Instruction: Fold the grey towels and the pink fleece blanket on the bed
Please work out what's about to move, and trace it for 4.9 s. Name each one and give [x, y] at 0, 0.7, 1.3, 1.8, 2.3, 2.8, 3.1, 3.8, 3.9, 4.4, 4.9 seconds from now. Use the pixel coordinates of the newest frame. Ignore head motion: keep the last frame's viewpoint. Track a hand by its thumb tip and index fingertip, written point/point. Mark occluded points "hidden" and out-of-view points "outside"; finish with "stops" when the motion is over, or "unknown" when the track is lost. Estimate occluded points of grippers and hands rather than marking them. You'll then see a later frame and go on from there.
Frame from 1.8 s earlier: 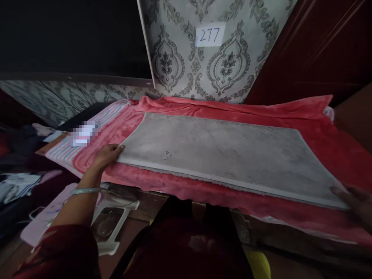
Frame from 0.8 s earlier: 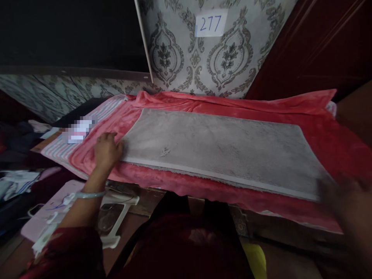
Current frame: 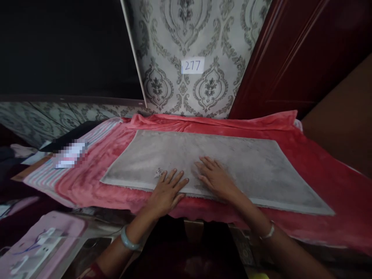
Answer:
grey towel: [208, 165] [208, 165] [211, 166] [209, 163] [211, 164] [202, 162] [203, 163] [201, 166] [200, 167] [202, 166] [204, 158]
left hand: [184, 193]/[189, 179] [183, 162]/[185, 151] [145, 133]/[144, 133] [139, 128]/[139, 128] [141, 130]/[139, 130] [122, 158]/[123, 158] [115, 164]/[117, 166] [114, 169]/[111, 175] [111, 169]/[110, 176] [112, 171]/[112, 173] [151, 161]/[149, 149]
right hand: [202, 176]/[197, 165] [183, 181]/[176, 169] stops

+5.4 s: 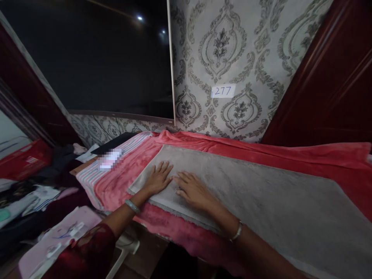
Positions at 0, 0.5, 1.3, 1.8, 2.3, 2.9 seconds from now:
left hand: [172, 178]/[172, 167] [181, 160]/[183, 153] [185, 154]/[184, 149] [216, 169]/[215, 159] [214, 167]/[214, 158] [213, 166]/[213, 158]
right hand: [177, 194]/[172, 181] [169, 204]/[163, 190] [169, 203]/[164, 191] [225, 183]/[224, 170] [270, 172]/[270, 165] [292, 174]/[297, 169]

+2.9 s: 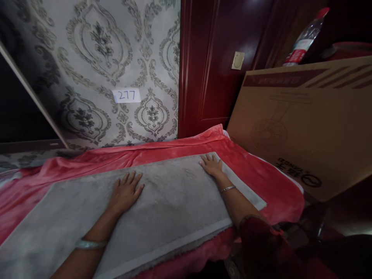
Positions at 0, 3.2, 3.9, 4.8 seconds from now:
right hand: [199, 161]/[201, 155] [213, 180]/[212, 171] [218, 180]/[216, 171] [206, 189]/[204, 178]

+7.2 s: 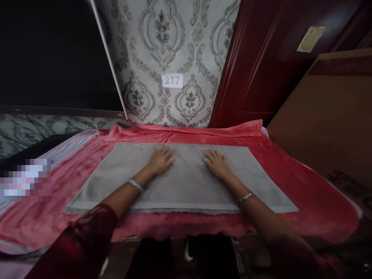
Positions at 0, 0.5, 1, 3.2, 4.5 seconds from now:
left hand: [169, 160]/[170, 152] [140, 167]/[137, 158] unknown
right hand: [207, 160]/[206, 152] [223, 170]/[224, 161] [262, 184]/[259, 176] [222, 184]/[218, 173] [226, 166]/[228, 158]

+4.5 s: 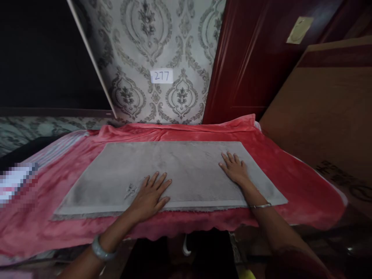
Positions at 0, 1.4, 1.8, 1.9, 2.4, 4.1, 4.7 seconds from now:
grey towel: [173, 174] [173, 174] [173, 174] [173, 174] [173, 174] [179, 179] [159, 204]
left hand: [167, 198]/[171, 182] [102, 186]/[104, 174] [93, 196]/[94, 183] [90, 194]/[92, 183] [163, 157]/[164, 147] [88, 176]/[86, 179] [121, 150]/[125, 148]

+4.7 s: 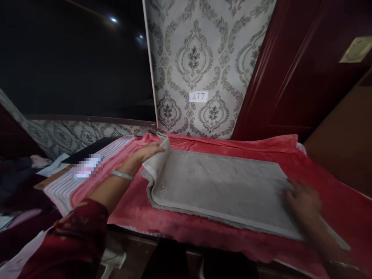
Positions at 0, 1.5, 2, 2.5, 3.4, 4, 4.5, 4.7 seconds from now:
grey towel: [218, 186] [231, 185] stops
left hand: [165, 152]/[168, 151] [180, 163]/[179, 157] [184, 164]/[183, 159] [184, 167]/[185, 162] [195, 164]/[192, 156] [197, 163]/[194, 155] stops
right hand: [285, 186]/[284, 179] [226, 173]/[225, 174] [224, 172]/[219, 164] [228, 174]/[224, 167] [230, 176]/[226, 168] [234, 186]/[235, 175] [237, 193]/[237, 180] [233, 180]/[234, 171]

